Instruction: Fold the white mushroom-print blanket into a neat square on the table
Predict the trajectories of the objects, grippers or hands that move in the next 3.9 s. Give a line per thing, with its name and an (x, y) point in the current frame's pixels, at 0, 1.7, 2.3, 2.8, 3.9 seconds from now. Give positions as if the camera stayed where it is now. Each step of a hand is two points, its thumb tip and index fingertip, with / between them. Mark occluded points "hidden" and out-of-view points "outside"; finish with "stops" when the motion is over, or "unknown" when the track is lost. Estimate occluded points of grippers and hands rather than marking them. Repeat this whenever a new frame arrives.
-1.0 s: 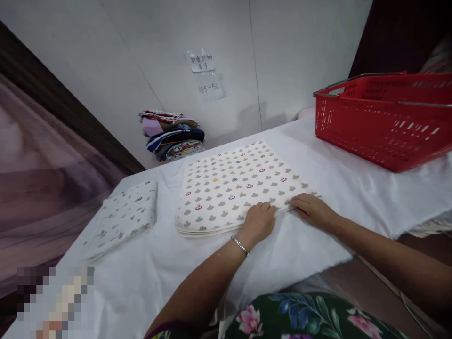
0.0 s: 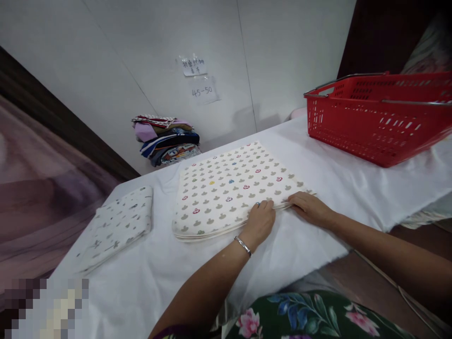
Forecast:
white mushroom-print blanket: (234, 186) (234, 186) (234, 186) (234, 186) (222, 192)
left hand: (271, 214)/(272, 217) (277, 225)/(276, 223) (252, 232)/(254, 227) (175, 242)/(178, 239) (174, 244)/(173, 247)
right hand: (293, 206)/(289, 207) (293, 196)/(288, 186) unknown

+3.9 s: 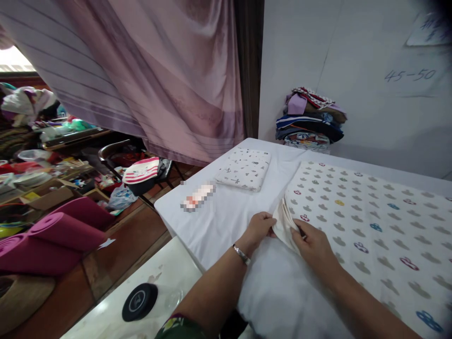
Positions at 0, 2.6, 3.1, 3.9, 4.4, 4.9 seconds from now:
left hand: (279, 221)/(276, 223) (320, 163)/(319, 165) (318, 162)/(320, 162) (337, 176)/(329, 167) (336, 175)/(326, 166) unknown

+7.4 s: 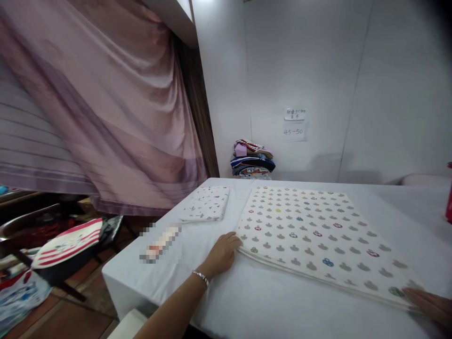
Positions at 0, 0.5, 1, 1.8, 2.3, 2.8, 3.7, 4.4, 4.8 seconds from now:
left hand: (230, 254)/(244, 245) (256, 261)/(264, 254) (286, 270)/(289, 264) (292, 269)/(291, 266) (290, 267)/(288, 269) (288, 264)/(287, 264) (283, 262)/(286, 264) (280, 260)/(287, 264) (283, 271)/(291, 271)

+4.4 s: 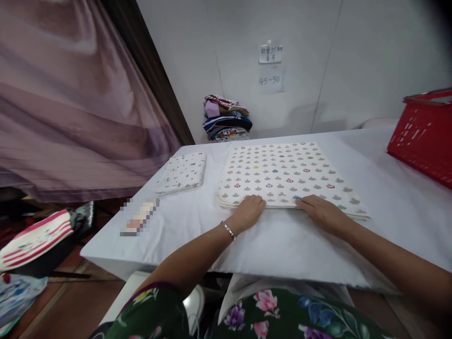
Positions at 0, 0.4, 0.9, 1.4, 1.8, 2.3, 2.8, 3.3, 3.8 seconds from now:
left hand: (256, 207)/(262, 208) (259, 215)/(265, 213) (262, 215)/(266, 213) (256, 213)/(259, 211) (229, 206)/(234, 203) (228, 212)/(235, 208) (235, 214)/(239, 211) (237, 212)/(243, 209) (238, 210)/(244, 208)
right hand: (309, 209)/(294, 203) (306, 216)/(296, 216) (289, 216)/(279, 214) (280, 214)/(272, 215) (280, 215)/(271, 214) (277, 216)/(268, 216) (277, 216)/(270, 217) (310, 214)/(301, 210) (379, 211)/(374, 209)

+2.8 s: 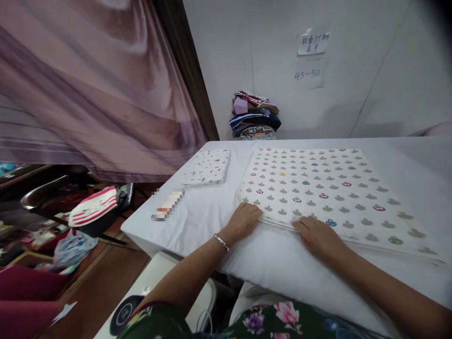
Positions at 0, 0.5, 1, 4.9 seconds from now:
white mushroom-print blanket: (311, 188) (311, 188) (311, 188) (323, 199)
left hand: (257, 218)/(262, 216) (260, 216)/(266, 215) (261, 216)/(267, 214) (261, 176)/(261, 177)
right hand: (305, 230)/(296, 229) (351, 237)/(337, 229) outside/(450, 250) unknown

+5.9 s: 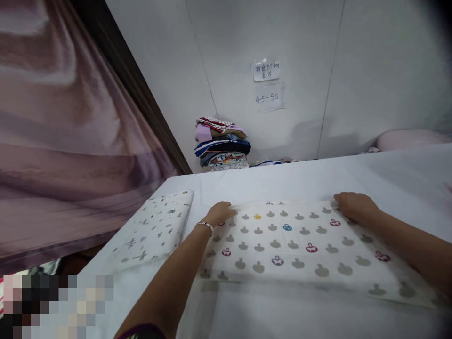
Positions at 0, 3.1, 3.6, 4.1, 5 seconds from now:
white mushroom-print blanket: (294, 243) (325, 247) (325, 247) (326, 245) (330, 242)
left hand: (232, 213)/(232, 211) (240, 257)/(237, 252) (250, 282)/(242, 286) (246, 237)/(240, 230) (243, 218)/(242, 224)

